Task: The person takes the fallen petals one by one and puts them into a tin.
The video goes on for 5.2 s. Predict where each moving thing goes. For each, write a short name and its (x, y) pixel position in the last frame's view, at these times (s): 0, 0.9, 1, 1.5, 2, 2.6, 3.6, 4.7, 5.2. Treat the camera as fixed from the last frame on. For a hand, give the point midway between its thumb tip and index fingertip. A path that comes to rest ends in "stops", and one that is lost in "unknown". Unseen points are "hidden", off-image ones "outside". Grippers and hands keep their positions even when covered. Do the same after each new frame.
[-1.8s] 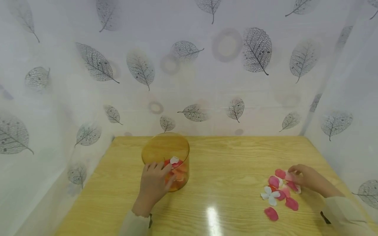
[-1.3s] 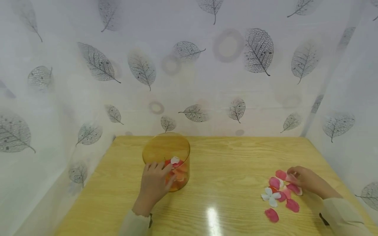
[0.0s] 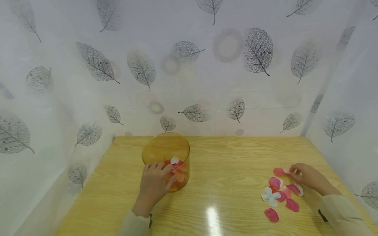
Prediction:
pale pink petal: (288, 172) (289, 166) (288, 164) (269, 142) (232, 124) (185, 129) hidden hidden hidden
rose-red petal: (279, 172) (278, 171) (278, 170) (266, 159) stops
right hand: (290, 177) (292, 167) (292, 164) (271, 142) (234, 124) (188, 126) (168, 149) (260, 149) (265, 158)

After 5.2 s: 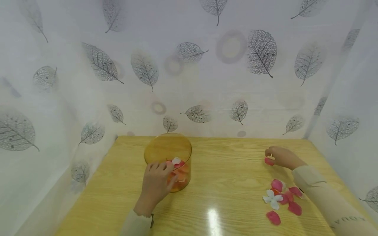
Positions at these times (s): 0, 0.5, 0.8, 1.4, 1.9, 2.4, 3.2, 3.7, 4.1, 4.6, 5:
rose-red petal: (269, 161) (269, 161) (269, 161) (269, 159) (270, 152) (251, 125) (176, 135) (167, 151) hidden hidden hidden
right hand: (268, 160) (266, 163) (267, 163) (269, 163) (270, 157) (250, 130) (177, 139) (165, 154) (167, 153) (194, 147) (240, 153)

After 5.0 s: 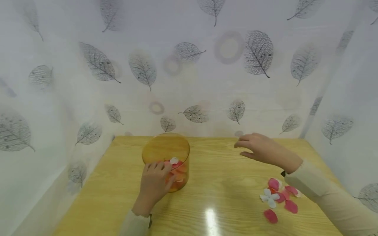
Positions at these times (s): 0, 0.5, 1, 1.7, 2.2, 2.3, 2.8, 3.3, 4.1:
right hand: (237, 153) (270, 167) (279, 178) (291, 190) (288, 191) (288, 191) (290, 192) (292, 187) (288, 186)

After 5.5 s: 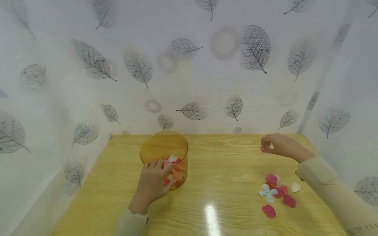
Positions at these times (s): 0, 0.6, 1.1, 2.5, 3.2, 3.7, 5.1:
dark magenta petal: (265, 149) (200, 131) hidden hidden hidden hidden hidden
bright pink petal: (272, 179) (272, 179) (272, 179) (272, 179) (272, 179) (271, 178) (227, 134)
right hand: (264, 152) (198, 133) (176, 145) (277, 179) (280, 180) (269, 179) (225, 136)

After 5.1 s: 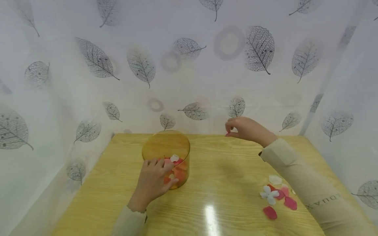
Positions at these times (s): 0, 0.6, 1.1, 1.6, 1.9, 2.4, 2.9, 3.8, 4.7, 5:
bright pink petal: (229, 134) (172, 148) hidden hidden hidden hidden hidden hidden hidden hidden
small white petal: (294, 191) (294, 191) (294, 191) (294, 191) (294, 191) (294, 191) (298, 189) (297, 189) (258, 138) (225, 128)
right hand: (228, 137) (171, 149) (163, 155) (191, 146) (230, 151) (283, 175) (294, 186) (296, 188) (257, 138) (227, 127)

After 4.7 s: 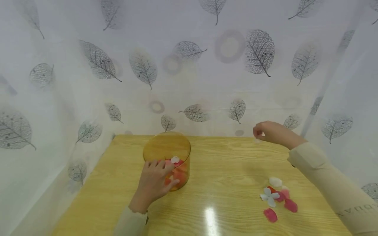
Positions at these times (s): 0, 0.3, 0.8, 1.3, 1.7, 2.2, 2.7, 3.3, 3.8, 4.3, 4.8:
small white petal: (258, 139) (226, 129) (176, 136) hidden hidden hidden hidden hidden hidden hidden hidden
cream white petal: (275, 182) (275, 182) (275, 182) (275, 182) (275, 182) (275, 182) (275, 180) (276, 180) (275, 172) (226, 136) (171, 144)
right hand: (257, 139) (228, 128) (179, 134) (162, 153) (178, 145) (242, 156) (272, 181) (276, 183) (274, 174) (227, 139) (173, 146)

